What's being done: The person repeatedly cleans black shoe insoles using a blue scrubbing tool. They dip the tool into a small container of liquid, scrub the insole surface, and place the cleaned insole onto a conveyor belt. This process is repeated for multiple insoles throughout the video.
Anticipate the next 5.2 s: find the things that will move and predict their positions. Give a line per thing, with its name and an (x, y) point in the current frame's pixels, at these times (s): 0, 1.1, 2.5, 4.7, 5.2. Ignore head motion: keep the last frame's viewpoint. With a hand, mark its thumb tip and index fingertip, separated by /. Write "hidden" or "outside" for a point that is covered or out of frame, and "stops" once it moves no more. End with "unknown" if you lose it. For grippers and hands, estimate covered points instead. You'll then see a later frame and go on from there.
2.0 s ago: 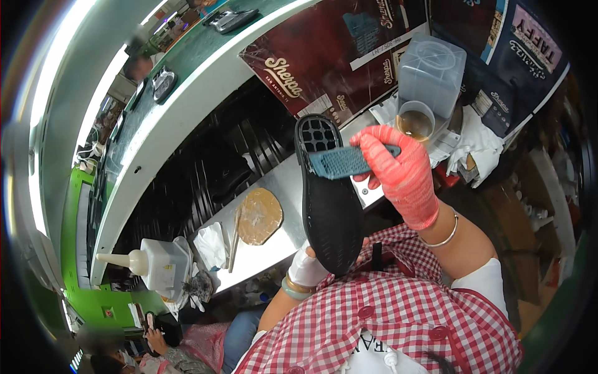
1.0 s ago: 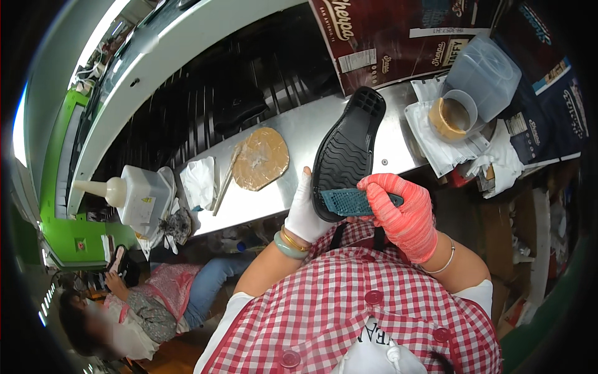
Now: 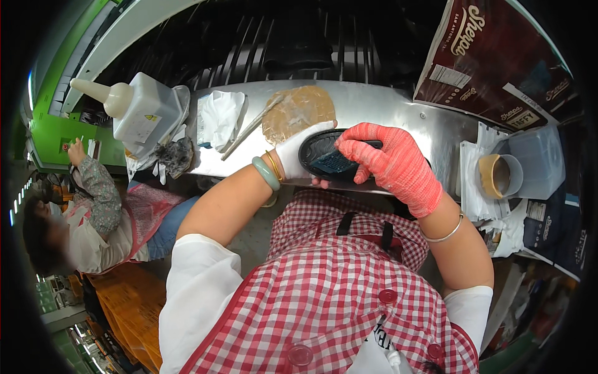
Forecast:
blue scrubbing tool: (336, 159) (391, 156) (429, 175) (407, 137) (403, 135)
black shoe sole: (348, 154) (363, 148) (360, 166) outside outside
left hand: (328, 123)/(345, 152) (337, 102)/(345, 141) (322, 127)/(347, 157) unknown
right hand: (348, 146)/(343, 149) (404, 141)/(398, 142) (461, 211)/(460, 190) (384, 160)/(388, 144) (380, 160)/(383, 145)

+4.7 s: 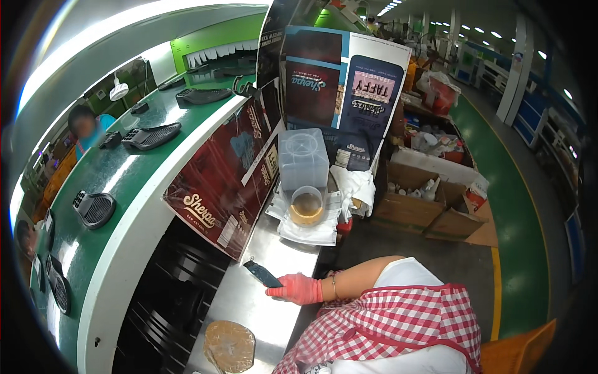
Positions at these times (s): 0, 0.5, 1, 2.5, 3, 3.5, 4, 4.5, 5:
blue scrubbing tool: (264, 276) (262, 278) (260, 276) (319, 192) (318, 212) (294, 277) (310, 303) (315, 310) (309, 324)
black shoe sole: hidden hidden hidden (282, 282) (280, 285) (277, 292) (269, 294) (285, 295) (316, 309)
right hand: (277, 298)/(266, 292) (277, 301)/(266, 295) (278, 295)/(264, 293) (321, 178)/(316, 182) (325, 190)/(320, 197) (293, 257)/(290, 264) (311, 290)/(306, 292) (313, 297)/(307, 300) (297, 314)/(296, 315)

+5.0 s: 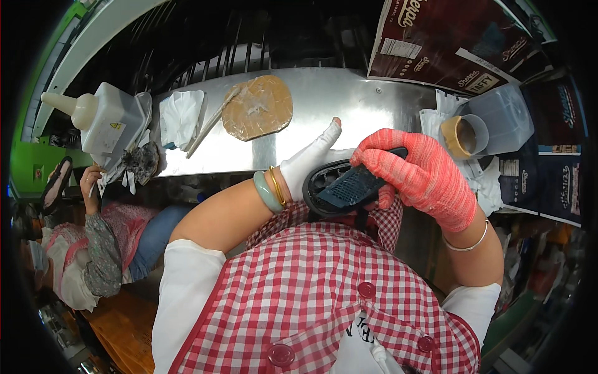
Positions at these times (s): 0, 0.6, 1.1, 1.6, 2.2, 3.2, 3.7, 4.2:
blue scrubbing tool: (355, 184) (347, 188) (400, 197) (485, 150) (446, 152) (449, 118) (426, 135) (386, 173)
black shoe sole: (360, 187) (358, 194) (354, 185) (340, 128) (369, 120) (390, 128) (380, 130) (369, 127)
left hand: (335, 117)/(377, 155) (343, 117)/(369, 173) (334, 114)/(364, 161) (285, 116)/(331, 123) (329, 122)/(368, 130) (351, 167)/(382, 156) (343, 156)/(374, 151) (319, 130)/(360, 138)
right hand: (370, 160)/(360, 161) (365, 166)/(356, 170) (439, 180)/(424, 181) (501, 150)/(495, 147) (481, 152)/(468, 146) (474, 119)/(460, 109) (453, 129)/(436, 125) (409, 165)/(394, 163)

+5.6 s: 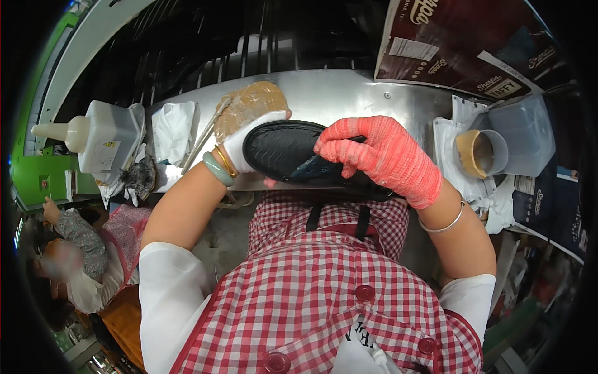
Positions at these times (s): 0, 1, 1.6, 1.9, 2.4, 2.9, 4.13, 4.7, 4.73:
blue scrubbing tool: (316, 165) (393, 193) (317, 177) (354, 183) (434, 159) (374, 140) (366, 125) stops
black shoe sole: (313, 157) (306, 151) (314, 154) (316, 150) (193, 42) outside stops
left hand: (278, 144)/(288, 122) (271, 105)/(287, 121) (287, 122)/(312, 151) (268, 134)/(297, 152) (61, 138)/(98, 74) (218, 87)/(248, 75) (69, 40)/(61, 58) (79, 34)/(71, 39) (78, 35)/(72, 38)
right hand: (329, 150)/(324, 151) (419, 184)/(409, 181) (342, 208)/(342, 192) (385, 209)/(386, 197) (436, 203)/(451, 185) (384, 173)/(387, 159) (357, 156)/(344, 142) (354, 161)/(343, 143) (354, 161)/(343, 143)

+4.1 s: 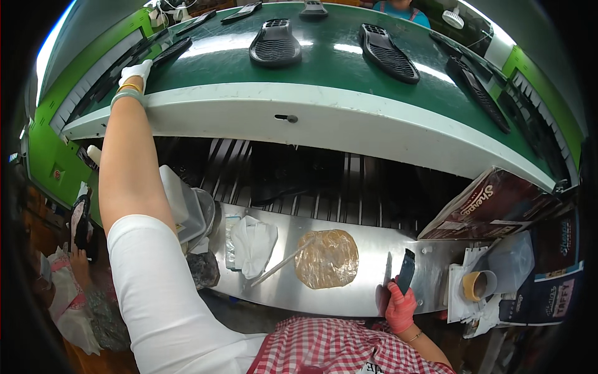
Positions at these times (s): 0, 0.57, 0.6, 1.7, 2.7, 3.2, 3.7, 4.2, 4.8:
blue scrubbing tool: (406, 273) (404, 273) (404, 273) (473, 296) (492, 292) (501, 289) (487, 293) (444, 312) (423, 325)
black shoe sole: (170, 53) (175, 52) (174, 51) (413, 309) (451, 304) (445, 310) (437, 311) (427, 313) (424, 309)
left hand: (150, 60)/(133, 71) (166, 65)/(153, 60) (165, 66)/(154, 61) (371, 327)/(373, 301) (409, 299)/(418, 291) (408, 308)/(413, 291) (399, 300)/(408, 290) (381, 295)/(402, 292) (373, 291)/(400, 285)
right hand: (395, 293)/(390, 284) (392, 296)/(390, 285) (392, 296)/(389, 286) (471, 319)/(482, 305) (503, 291)/(499, 287) (513, 289)/(510, 284) (501, 290)/(496, 287) (467, 305)/(458, 302) (440, 318)/(430, 315)

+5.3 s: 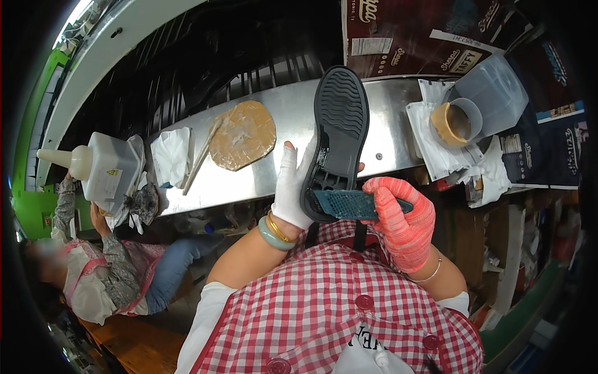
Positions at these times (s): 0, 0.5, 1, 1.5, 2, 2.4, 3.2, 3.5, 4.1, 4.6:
blue scrubbing tool: (357, 205) (349, 216) (329, 214) (370, 213) (483, 137) (472, 134) (386, 156) (410, 129) (394, 153) (359, 198)
black shoe sole: (336, 143) (354, 180) (350, 215) (345, 212) (303, 125) (325, 160) (357, 134) (360, 137) (354, 137) (339, 139)
left hand: (282, 142)/(337, 132) (307, 145)/(360, 158) (323, 147)/(370, 184) (322, 142)/(360, 188) (264, 130)/(300, 116) (286, 168)/(325, 170) (321, 169)/(362, 144) (326, 197)/(365, 161) (317, 187)/(359, 161) (290, 154)/(336, 146)
right hand: (377, 194)/(367, 189) (368, 192)/(357, 193) (330, 191)/(329, 197) (393, 195)/(385, 196) (503, 133)/(495, 130) (488, 131)/(481, 129) (420, 149)/(402, 138) (443, 126)/(425, 114) (423, 137)/(404, 135) (382, 186)/(368, 183)

